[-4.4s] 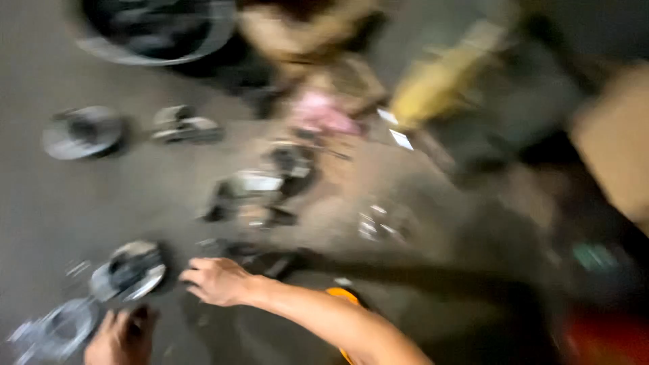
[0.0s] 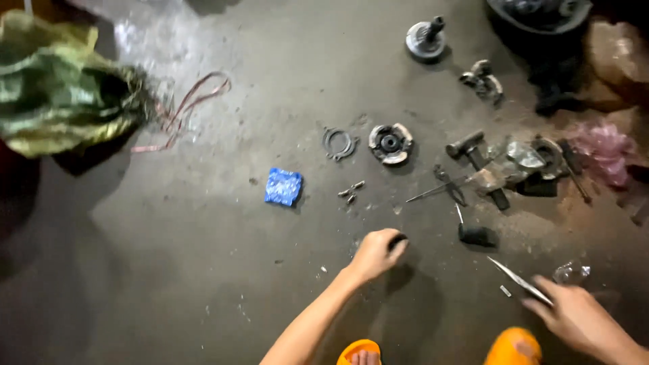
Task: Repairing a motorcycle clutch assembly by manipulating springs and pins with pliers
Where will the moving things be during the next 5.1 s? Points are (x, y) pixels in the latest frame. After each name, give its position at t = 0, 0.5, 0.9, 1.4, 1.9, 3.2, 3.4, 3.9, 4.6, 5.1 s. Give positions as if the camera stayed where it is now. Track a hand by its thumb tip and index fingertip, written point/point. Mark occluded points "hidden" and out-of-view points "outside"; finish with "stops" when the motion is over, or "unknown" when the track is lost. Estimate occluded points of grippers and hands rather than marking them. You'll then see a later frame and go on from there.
needle-nose pliers: (525, 285) (428, 221) (401, 212) (372, 206) (375, 203) (334, 201) (332, 195) (335, 196) (339, 215) (342, 217)
dark cutting pliers: (449, 186) (449, 186) (449, 186) (449, 186) (449, 186) hidden hidden (488, 150) (400, 211) (403, 216)
small clutch spring: (344, 193) (342, 182) (340, 173) (355, 184) (361, 190) (331, 183) (337, 180) (346, 183) (347, 195) (354, 203)
left hand: (402, 243)/(402, 237) (336, 193)/(337, 183) (340, 183)/(341, 174) (354, 193)/(354, 182) (364, 198)/(360, 185) (345, 193)/(354, 206) (345, 195)/(349, 208) (344, 201)/(347, 202) (353, 223)/(349, 236) (357, 230)/(350, 242)
right hand: (535, 307)/(542, 290) (435, 235)/(429, 239) (403, 221)/(391, 224) (378, 220)/(376, 227) (372, 213)/(379, 226) (420, 176)/(429, 175) (434, 175)/(445, 166) (489, 151)/(486, 151) (413, 211)/(393, 219) (413, 218)/(399, 229)

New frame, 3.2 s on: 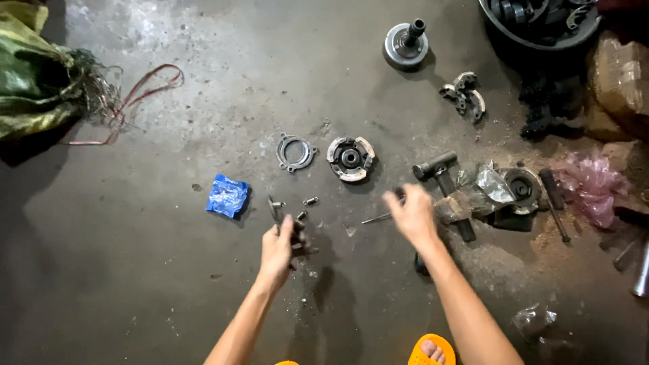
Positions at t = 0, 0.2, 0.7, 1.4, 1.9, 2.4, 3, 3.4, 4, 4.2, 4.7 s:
needle-nose pliers: (279, 223) (277, 217) (274, 222) (269, 246) (271, 250) (260, 250) (270, 247) (262, 219) (279, 218) (283, 217) (274, 217)
dark cutting pliers: hidden hidden (442, 184) (329, 250) (331, 257) (334, 253) (331, 268) (325, 232) (303, 217) (306, 215) (337, 211)
small clutch spring: (278, 204) (284, 201) (287, 208) (279, 225) (285, 235) (260, 243) (287, 239) (269, 198) (286, 200) (291, 199) (280, 199)
left hand: (291, 216)/(302, 229) (291, 218)/(295, 232) (284, 228)/(287, 228) (282, 257)/(277, 271) (284, 265)/(275, 278) (281, 269)/(277, 272) (283, 262)/(281, 268) (273, 232)/(278, 236) (286, 232)/(290, 231) (290, 233)/(292, 231) (286, 226)/(291, 238)
right hand: (379, 200)/(391, 198) (402, 195)/(414, 186) (447, 182)/(443, 182) (343, 252)/(326, 256) (341, 260)/(329, 268) (344, 255)/(331, 263) (345, 272)/(339, 275) (333, 238)/(329, 246) (309, 223)/(305, 236) (310, 223)/(308, 236) (323, 227)/(330, 231)

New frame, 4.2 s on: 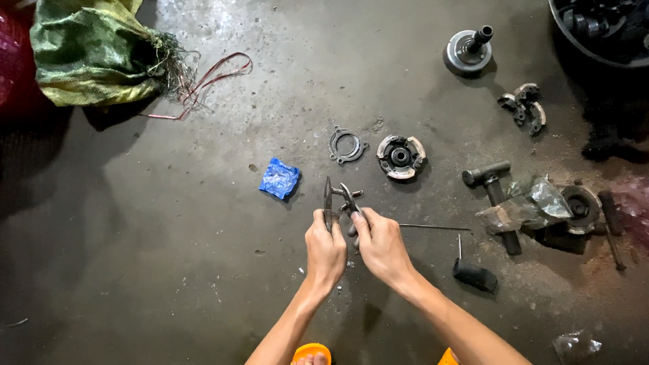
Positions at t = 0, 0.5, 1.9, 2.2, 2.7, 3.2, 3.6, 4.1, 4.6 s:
dark cutting pliers: (354, 207) (384, 208) (367, 205) (369, 209) (393, 203) (360, 213) (358, 209) (357, 210) (364, 209)
small clutch spring: (338, 191) (328, 189) (327, 182) (331, 187) (329, 199) (340, 191) (341, 190) (343, 190) (348, 190)
left hand: (333, 224)/(335, 222) (330, 217)/(333, 229) (337, 211)/(338, 216) (343, 214)/(344, 220) (333, 222)/(341, 234) (333, 216)/(338, 224) (339, 222)/(341, 224) (340, 222)/(340, 222) (343, 221)/(348, 223)
right hand: (357, 216)/(352, 228) (367, 222)/(373, 227) (370, 208)/(372, 224) (379, 211)/(372, 221) (380, 210)/(379, 217) (360, 220)/(360, 238) (357, 215)/(359, 239) (357, 217)/(358, 240) (365, 214)/(368, 238)

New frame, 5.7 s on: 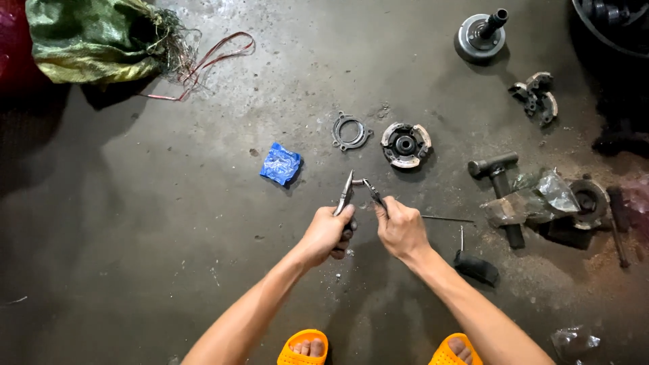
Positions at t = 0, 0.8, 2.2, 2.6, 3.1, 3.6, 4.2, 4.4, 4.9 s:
needle-nose pliers: (344, 200) (333, 189) (328, 182) (328, 179) (327, 188) (342, 197) (330, 194) (337, 206) (347, 203)
dark cutting pliers: (378, 200) (367, 193) (394, 195) (374, 205) (370, 212) (373, 212) (378, 205) (381, 201) (374, 201)
small clutch spring: (358, 181) (348, 175) (350, 192) (352, 192) (350, 193) (357, 194) (364, 191) (368, 187) (362, 187)
left hand: (350, 204)/(352, 225) (339, 198)/(338, 217) (349, 193)/(347, 193) (351, 196)/(347, 193) (350, 201)/(347, 191) (351, 206)/(353, 199) (341, 205)/(345, 201) (339, 218)/(344, 203) (347, 217)/(344, 198)
right hand: (375, 203)/(381, 210) (368, 200)/(370, 206) (382, 202)/(376, 218) (368, 211)/(370, 235) (366, 217)/(365, 237) (372, 218)/(375, 238) (378, 211)/(380, 238) (380, 208)/(379, 234) (374, 207)/(374, 232)

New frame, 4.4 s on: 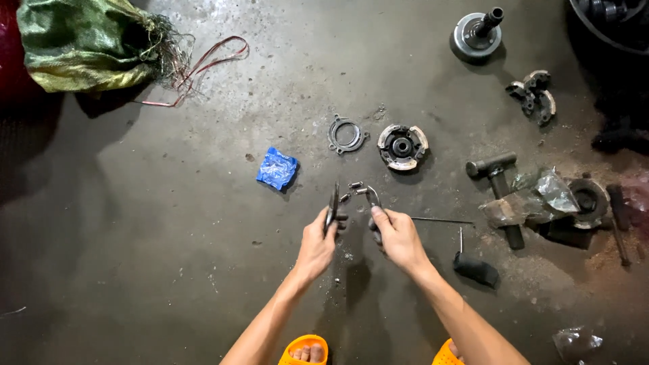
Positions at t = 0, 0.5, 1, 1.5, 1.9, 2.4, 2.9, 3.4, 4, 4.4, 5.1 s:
needle-nose pliers: (332, 211) (342, 207) (344, 207) (344, 207) (344, 198) (343, 205) (337, 202) (338, 203) (339, 204) (341, 207) (325, 219)
small clutch spring: (362, 191) (356, 191) (356, 189) (356, 188) (357, 183) (357, 188) (352, 187) (352, 189) (353, 190) (353, 190) (344, 200)
left hand: (334, 223)/(338, 207) (342, 221)/(338, 202) (352, 218)/(346, 223) (350, 214)/(351, 229) (341, 213)/(339, 218) (340, 221)/(338, 218) (335, 218)/(332, 215) (335, 220)/(333, 216) (337, 221)/(334, 218) (343, 217)/(344, 229) (331, 226)/(327, 241)
right hand: (374, 212)/(374, 238) (369, 211)/(369, 235) (369, 210)/(372, 230) (369, 206)/(372, 220) (370, 211)/(377, 227) (365, 208)/(369, 230) (365, 210)/(367, 231) (369, 209)/(374, 230) (369, 211)/(375, 232) (370, 211)/(375, 227) (368, 215)/(376, 217)

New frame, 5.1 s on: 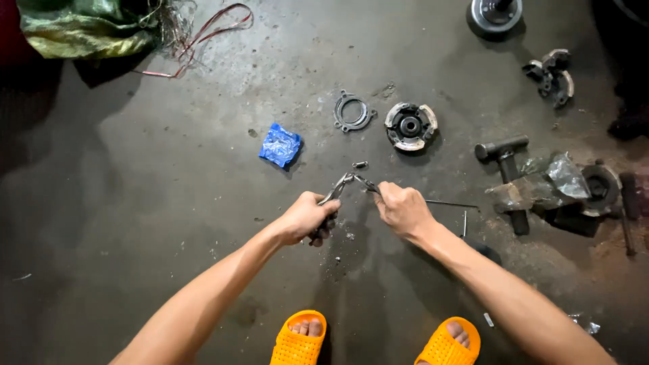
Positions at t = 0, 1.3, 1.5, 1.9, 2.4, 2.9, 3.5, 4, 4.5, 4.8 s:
needle-nose pliers: (333, 196) (355, 191) (338, 180) (350, 170) (346, 170) (328, 147) (335, 180) (350, 187) (348, 188) (340, 193)
dark cutting pliers: (372, 188) (392, 179) (403, 170) (392, 176) (392, 177) (379, 162) (387, 157) (386, 165) (381, 168) (394, 171)
small clutch spring: (353, 176) (377, 173) (381, 173) (372, 183) (368, 184) (350, 169) (330, 153) stops
left hand: (338, 203)/(333, 218) (356, 205)/(355, 208) (353, 196)/(350, 193) (364, 191)/(359, 180) (362, 195)/(357, 182) (325, 162)/(322, 157) (339, 194)/(341, 183) (351, 198)/(352, 186) (354, 200)/(351, 199) (357, 206)/(346, 214)
right hand: (376, 193)/(385, 196) (381, 177)/(381, 176) (383, 178)/(387, 182) (369, 192)/(376, 190) (368, 194)/(374, 187) (378, 172)/(378, 160) (376, 169)/(378, 171) (375, 176)/(381, 186) (372, 176)/(379, 190) (390, 181)/(389, 191)

